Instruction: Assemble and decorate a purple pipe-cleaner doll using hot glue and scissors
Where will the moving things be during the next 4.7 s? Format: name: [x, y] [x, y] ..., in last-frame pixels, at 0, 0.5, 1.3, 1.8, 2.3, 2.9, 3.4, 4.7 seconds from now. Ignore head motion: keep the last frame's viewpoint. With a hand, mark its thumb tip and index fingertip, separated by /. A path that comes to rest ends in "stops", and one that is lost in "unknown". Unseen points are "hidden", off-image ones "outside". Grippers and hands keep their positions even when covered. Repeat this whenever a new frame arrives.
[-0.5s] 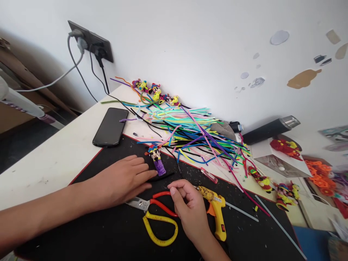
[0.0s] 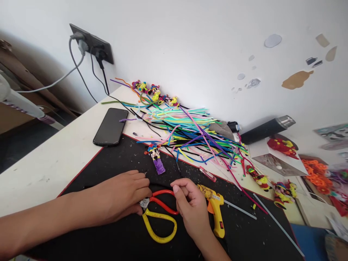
scissors with red and yellow handles: [153, 211] [144, 207] stops
left hand: [143, 208]/[147, 202] [134, 196]/[136, 197] [146, 170]/[157, 161] [144, 170]/[157, 162] [144, 169]/[158, 161] [143, 171]/[157, 161] [144, 170]/[158, 160] [147, 173]/[157, 166]
right hand: [175, 185]/[171, 189] [184, 183]/[179, 185] [169, 195]/[164, 196] stops

